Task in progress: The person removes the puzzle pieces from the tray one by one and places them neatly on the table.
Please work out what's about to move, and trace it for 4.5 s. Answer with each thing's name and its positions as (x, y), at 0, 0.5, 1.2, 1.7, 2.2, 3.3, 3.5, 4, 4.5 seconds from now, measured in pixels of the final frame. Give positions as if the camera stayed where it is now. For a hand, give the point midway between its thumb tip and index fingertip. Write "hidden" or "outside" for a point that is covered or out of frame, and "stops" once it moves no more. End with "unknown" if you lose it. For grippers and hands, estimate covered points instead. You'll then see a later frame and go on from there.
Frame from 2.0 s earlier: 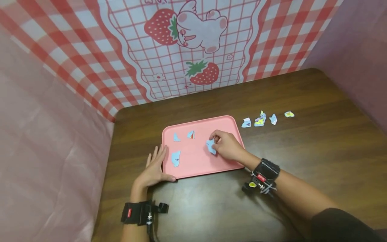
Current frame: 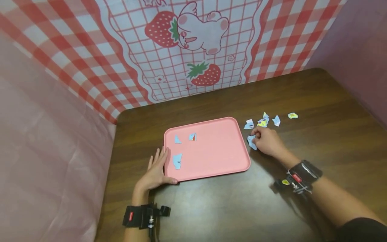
small blue puzzle piece with red stripe: (192, 136) (192, 136) (192, 136) (192, 136) (192, 136) (193, 136) (195, 136) (224, 138) (246, 136)
right hand: (256, 138) (254, 139) (234, 133) (205, 137) (198, 136) (197, 134) (200, 134) (228, 135) (251, 133)

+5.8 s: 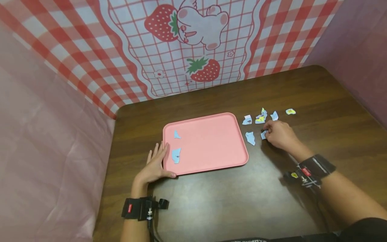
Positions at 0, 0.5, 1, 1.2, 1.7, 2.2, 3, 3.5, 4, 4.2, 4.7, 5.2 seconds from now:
large light blue puzzle piece: (176, 155) (176, 155) (176, 155) (176, 155) (176, 155) (176, 155) (180, 150) (190, 148) (216, 142) (231, 137) (265, 128) (281, 131)
right hand: (268, 131) (268, 131) (247, 130) (223, 139) (186, 153) (180, 155) (185, 147) (194, 144) (221, 138) (236, 134) (271, 125) (285, 127)

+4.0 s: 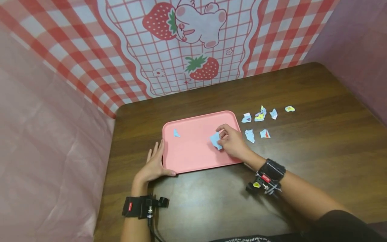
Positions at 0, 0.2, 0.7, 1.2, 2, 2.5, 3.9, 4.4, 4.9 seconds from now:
large light blue puzzle piece: (216, 141) (231, 135) (264, 126) (280, 129) stops
right hand: (220, 137) (236, 132) (271, 122) (285, 125) (283, 127) (284, 126) (196, 132) (180, 132) (183, 132)

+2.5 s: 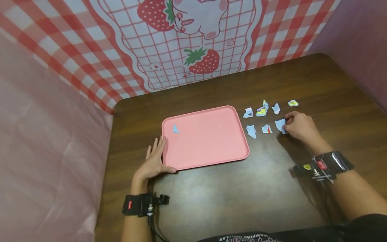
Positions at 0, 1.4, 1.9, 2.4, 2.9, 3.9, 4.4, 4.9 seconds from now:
small triangular light blue puzzle piece: (176, 130) (176, 130) (175, 130) (179, 134) (195, 140) (290, 122) (299, 120) (301, 118)
right hand: (287, 122) (196, 128) (179, 129) (182, 129) (197, 137) (289, 117) (301, 117) (305, 115)

